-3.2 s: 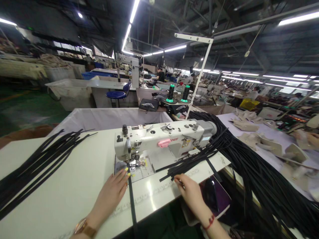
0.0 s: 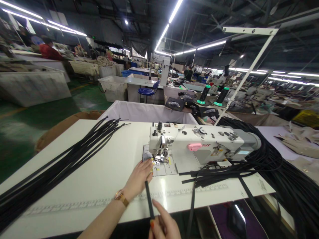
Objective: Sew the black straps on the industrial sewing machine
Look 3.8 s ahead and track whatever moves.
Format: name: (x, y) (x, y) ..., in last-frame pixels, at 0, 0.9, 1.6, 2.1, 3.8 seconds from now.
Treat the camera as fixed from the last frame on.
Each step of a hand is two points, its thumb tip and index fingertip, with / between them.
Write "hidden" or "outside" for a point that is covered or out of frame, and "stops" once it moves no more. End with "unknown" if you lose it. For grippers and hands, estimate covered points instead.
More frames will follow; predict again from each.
black strap: (150, 202) (155, 194) (155, 197) (155, 196) hidden
left hand: (151, 172)/(156, 165) (151, 171)/(154, 164) (151, 171)/(154, 164) (151, 171)/(154, 164) (139, 154)/(138, 156)
right hand: (151, 223)/(148, 203) (155, 175)/(152, 174) (155, 175)/(153, 176) (156, 176)/(153, 176) unknown

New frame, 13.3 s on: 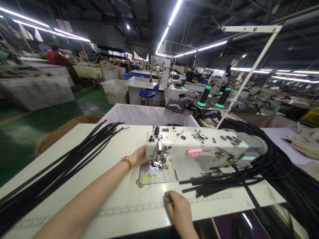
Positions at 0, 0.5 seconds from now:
left hand: (153, 158)/(156, 153) (149, 160)/(149, 158)

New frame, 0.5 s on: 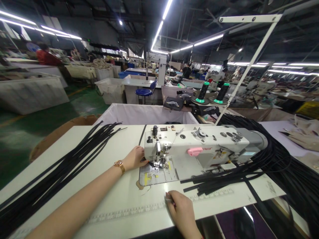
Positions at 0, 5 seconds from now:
left hand: (149, 160)/(149, 158) (150, 184)/(153, 176)

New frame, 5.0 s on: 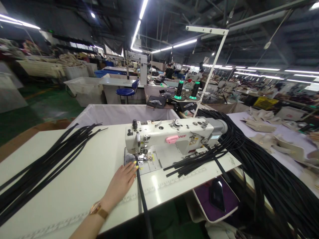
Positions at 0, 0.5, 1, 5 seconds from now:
black strap: (143, 198) (142, 199) (139, 191) hidden

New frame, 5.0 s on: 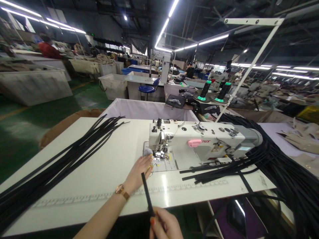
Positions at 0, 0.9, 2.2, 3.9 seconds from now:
black strap: (148, 197) (156, 191) (158, 190) (155, 169)
left hand: (150, 167)/(154, 159) (152, 167)/(155, 160) (151, 167)/(155, 162) (144, 149)/(145, 151)
right hand: (154, 211)/(149, 200) (155, 177)/(152, 172) (157, 175)/(153, 171) (160, 171)/(156, 179)

